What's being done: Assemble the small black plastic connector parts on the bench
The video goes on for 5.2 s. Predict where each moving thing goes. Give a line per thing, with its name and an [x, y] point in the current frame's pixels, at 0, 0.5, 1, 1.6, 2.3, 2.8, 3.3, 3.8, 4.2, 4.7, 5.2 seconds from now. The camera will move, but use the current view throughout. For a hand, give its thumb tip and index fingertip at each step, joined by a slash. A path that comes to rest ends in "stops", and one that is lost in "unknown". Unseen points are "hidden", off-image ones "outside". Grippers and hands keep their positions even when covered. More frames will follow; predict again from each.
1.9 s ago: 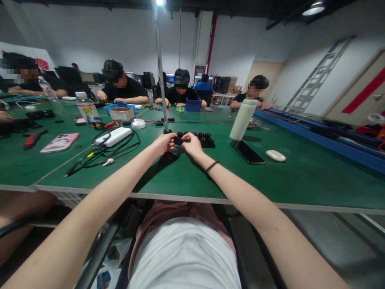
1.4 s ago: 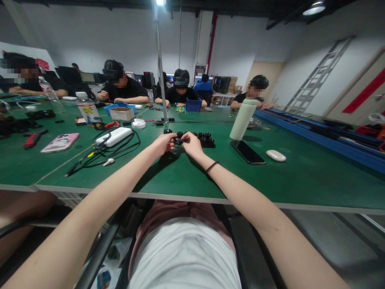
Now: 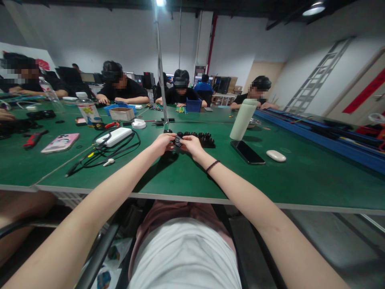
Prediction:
small black plastic connector assembly: [177, 142] [178, 142] [177, 143] [176, 145] [177, 143] [174, 143] stops
left hand: [176, 140]/[178, 135] [176, 140]/[178, 136] [176, 141]/[178, 136] [178, 140]/[178, 136] [180, 139]/[176, 134] [161, 132]/[164, 131] [165, 140]/[172, 134] [166, 141]/[172, 136] [166, 140]/[170, 136] [166, 141]/[169, 140] [166, 137]/[169, 137]
right hand: [180, 141]/[182, 138] [180, 142]/[181, 139] [179, 143]/[178, 141] [178, 146]/[177, 142] [176, 146]/[181, 142] [176, 149]/[179, 145] [174, 151]/[177, 147] [173, 152]/[175, 148] [173, 154]/[175, 150] [174, 151]/[175, 149] [175, 150]/[176, 147]

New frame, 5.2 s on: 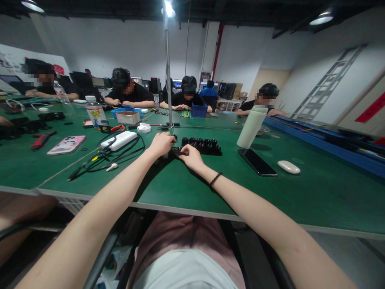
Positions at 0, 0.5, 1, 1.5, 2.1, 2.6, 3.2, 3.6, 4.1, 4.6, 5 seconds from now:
left hand: [171, 143]/[174, 142] [174, 142]/[177, 140] [175, 144]/[177, 142] [173, 144]/[176, 145] [171, 146]/[175, 142] [170, 150]/[176, 146] [172, 150]/[173, 144] [174, 151]/[173, 144] stops
right hand: [179, 156]/[181, 153] [182, 154]/[183, 150] [179, 155]/[182, 149] stops

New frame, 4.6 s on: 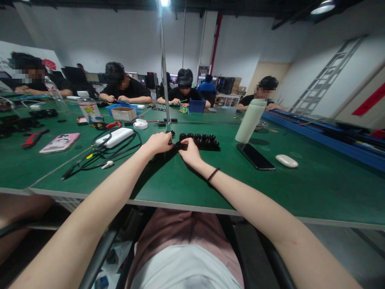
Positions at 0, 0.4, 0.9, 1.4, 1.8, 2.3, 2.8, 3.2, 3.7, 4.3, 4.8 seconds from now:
left hand: [173, 146]/[170, 141] [172, 144]/[172, 139] [168, 141]/[172, 141] [171, 147]/[170, 142] [165, 144]/[171, 141] [170, 139]/[171, 137] [167, 146]/[171, 143] [165, 147]/[169, 138] [166, 145]/[168, 141] stops

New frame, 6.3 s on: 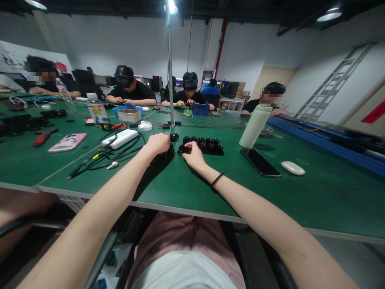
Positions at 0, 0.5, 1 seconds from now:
small black plastic connector assembly: [183, 149] [182, 149] [189, 144]
left hand: [168, 142]/[167, 143] [180, 138]/[177, 140] [186, 146]/[184, 141]
right hand: [185, 154]/[185, 147] [185, 154]/[186, 147] [189, 150]/[192, 141]

